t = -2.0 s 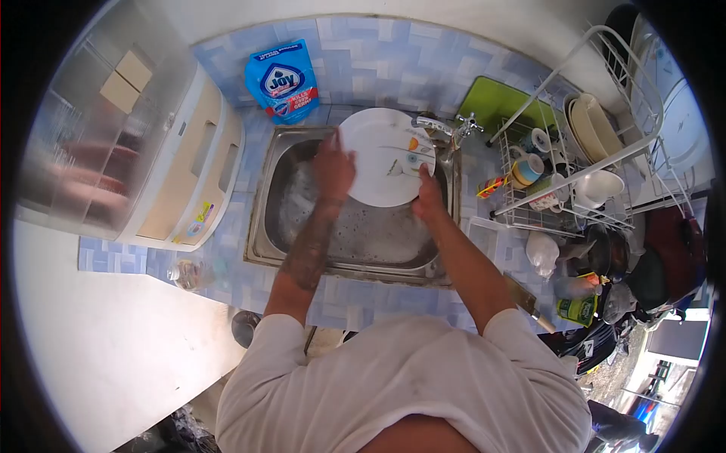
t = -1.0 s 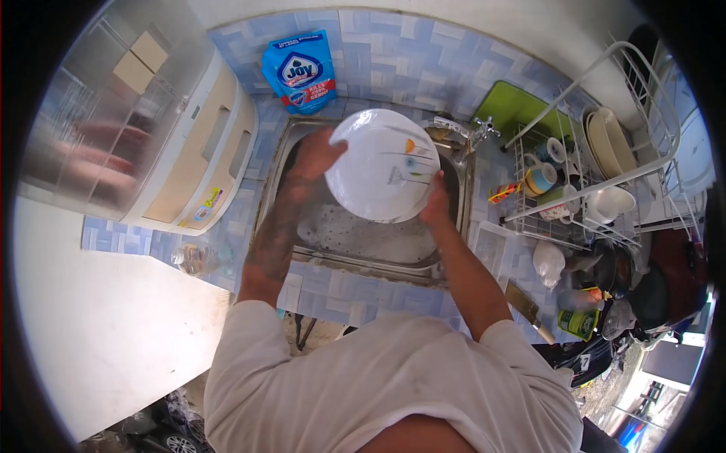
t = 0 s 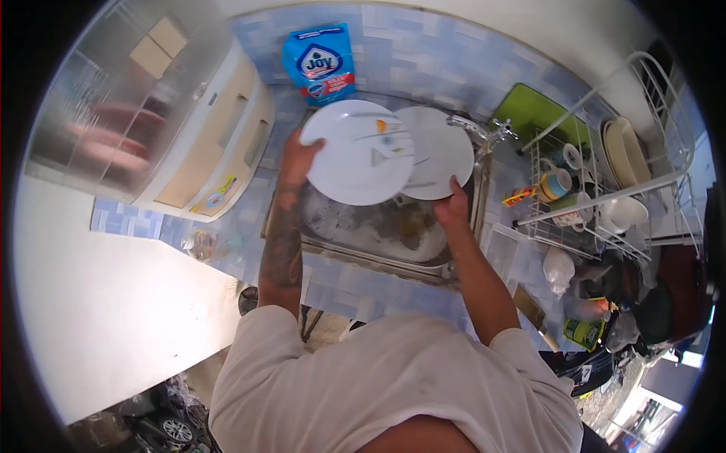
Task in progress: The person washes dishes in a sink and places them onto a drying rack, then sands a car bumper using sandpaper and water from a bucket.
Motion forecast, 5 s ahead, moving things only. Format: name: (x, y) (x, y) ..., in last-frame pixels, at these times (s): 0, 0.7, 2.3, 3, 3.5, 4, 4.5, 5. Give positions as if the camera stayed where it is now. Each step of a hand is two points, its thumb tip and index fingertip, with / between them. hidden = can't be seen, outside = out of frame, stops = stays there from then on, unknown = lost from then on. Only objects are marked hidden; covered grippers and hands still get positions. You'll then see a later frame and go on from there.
white floral plate: (357, 152) (434, 156) (386, 192) (372, 200) (420, 214) (335, 159) (303, 190) (309, 182)
white floral plate: (437, 153) (407, 202) (385, 168) (377, 142) (418, 159) (308, 100) (280, 128) (276, 123)
yellow-green sponge: (411, 234) (411, 234) (411, 234) (411, 234) (421, 215) (426, 207) (398, 200) (477, 118)
left hand: (328, 141)/(317, 131) (403, 139)/(390, 115) (341, 135)/(372, 155) (335, 143)/(346, 139) (388, 155)/(397, 155) (282, 109)/(277, 105) (252, 143)/(250, 141) (247, 143)/(244, 138)
right hand: (456, 176)/(448, 169) (452, 174)/(457, 167) (429, 201)/(423, 187) (483, 137)/(474, 130) (473, 133)/(465, 129) (429, 211)/(435, 196) (405, 208)/(403, 214) (416, 152)/(410, 152)

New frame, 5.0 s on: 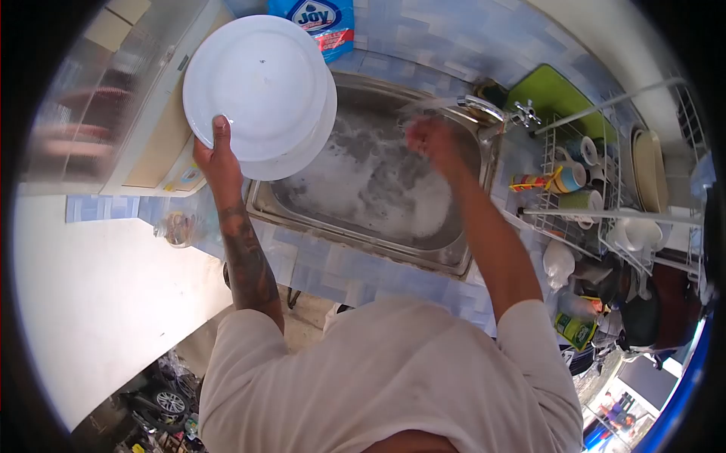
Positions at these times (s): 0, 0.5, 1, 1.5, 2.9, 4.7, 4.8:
white floral plate: (295, 156) (295, 176) (296, 170) (285, 182) (293, 186) (314, 207) (306, 211)
white floral plate: (255, 87) (265, 107) (258, 100) (253, 105) (261, 110) (322, 133) (320, 135)
metal spoon and fork: hidden hidden hidden hidden (443, 108) (408, 95) (413, 124)
left hand: (220, 113)/(218, 106) (230, 135)/(230, 128) (222, 127)/(222, 123) (219, 134)/(217, 126) (225, 143)/(226, 134) (278, 150)/(269, 131) (277, 149)/(268, 130)
right hand: (420, 123)/(413, 122) (389, 188)/(388, 163) (419, 201)/(412, 187) (413, 196)/(409, 186) (442, 86)/(433, 89) (406, 104)/(406, 110) (423, 143)/(424, 152)

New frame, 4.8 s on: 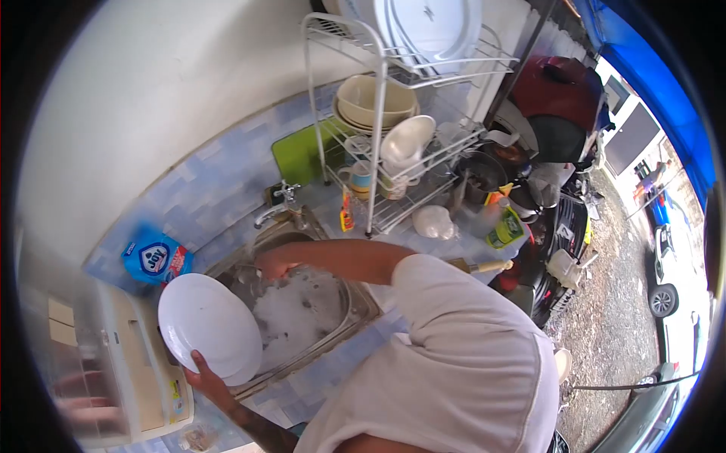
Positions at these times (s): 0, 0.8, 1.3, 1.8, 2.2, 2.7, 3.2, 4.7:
white floral plate: (239, 370) (286, 351) (337, 365) (313, 400) (294, 412) (272, 424) (252, 434) (328, 365)
white floral plate: (206, 326) (238, 312) (281, 330) (241, 393) (247, 451) (210, 437) (208, 384) (261, 329)
metal spoon and fork: (250, 271) (516, 98) (476, 97) (340, 267) (271, 258) (246, 238) (380, 235) hidden
left hand: (192, 350)/(185, 345) (228, 338)/(208, 336) (279, 356)/(248, 359) (250, 420)/(235, 420) outside outside (201, 429)/(188, 420) (262, 383)/(237, 379)
right hand: (265, 274)/(272, 277) (520, 96)/(514, 100) (482, 94)/(475, 90) (327, 270)/(336, 273) (256, 241)/(255, 249) (237, 240)/(234, 244) (392, 238)/(383, 239) (483, 115)/(483, 109)

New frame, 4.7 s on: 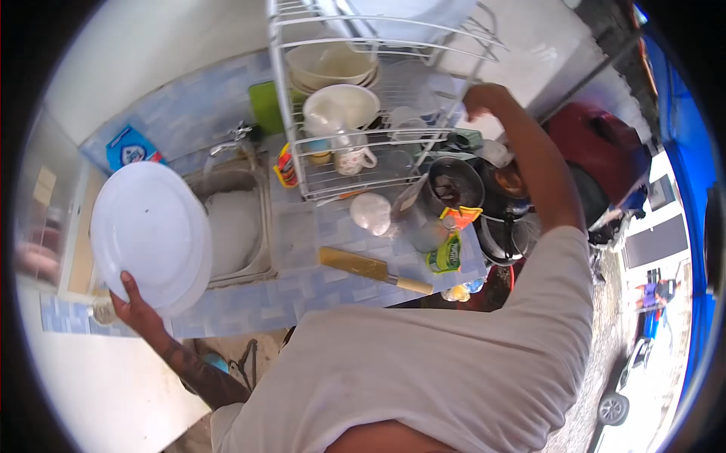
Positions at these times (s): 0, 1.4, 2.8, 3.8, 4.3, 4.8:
right hand: (476, 122)/(480, 116) (467, 117)/(475, 112) (454, 117)/(448, 98) (213, 160)/(216, 133) (397, 368)/(387, 365) (524, 263)/(534, 262)

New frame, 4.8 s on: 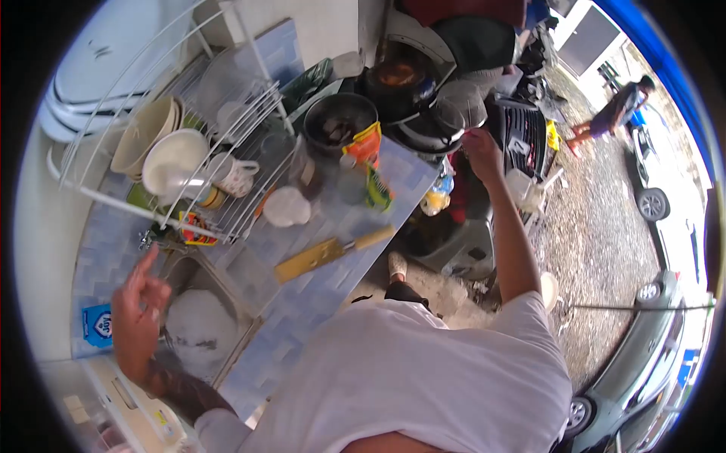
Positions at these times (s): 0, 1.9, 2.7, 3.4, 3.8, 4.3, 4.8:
gold-colored cleaver: (329, 251) (329, 251) (329, 251) (329, 251) (317, 255) (265, 289) (256, 316)
left hand: (161, 285)/(155, 251) outside (373, 375)/(371, 369) (388, 422)/(387, 416) (357, 438)/(356, 433) (329, 446)/(327, 441) outside
right hand: (463, 138)/(473, 130) (412, 112)/(413, 97) (430, 101)/(422, 86) (326, 366)/(309, 357) (345, 264)/(334, 252) (283, 304)/(263, 285) (255, 307)/(233, 288)

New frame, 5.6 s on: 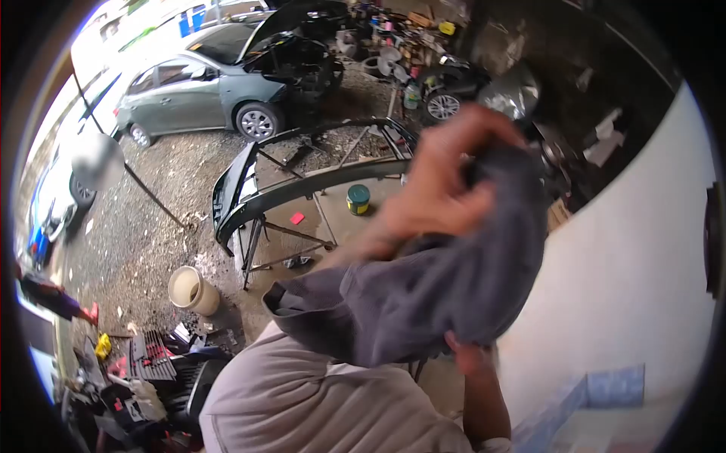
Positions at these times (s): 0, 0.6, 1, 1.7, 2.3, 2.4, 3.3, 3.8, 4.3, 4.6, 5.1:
dark gray garment: (442, 277) (515, 213) (490, 194) (589, 156) (612, 161) (610, 162) (646, 110) (627, 118) hidden hidden hidden
left hand: (505, 181)/(511, 159) (492, 121)/(509, 120) (462, 153)/(465, 131) (517, 157)/(520, 151) (492, 177)/(486, 175) (492, 175)/(487, 173) (511, 158)/(509, 158) (518, 152)/(515, 153) (503, 181)/(503, 185) (549, 159)/(545, 163) (560, 176)/(556, 178)
right hand: (462, 337)/(461, 295) (508, 203)/(503, 187) (529, 186)/(526, 185) (593, 149)/(595, 148) (576, 143)/(572, 143) (576, 143)/(572, 143) (636, 115)/(639, 113) (619, 128)/(624, 131) (598, 122)/(597, 121) (539, 134)/(536, 133) (512, 169)/(507, 168)

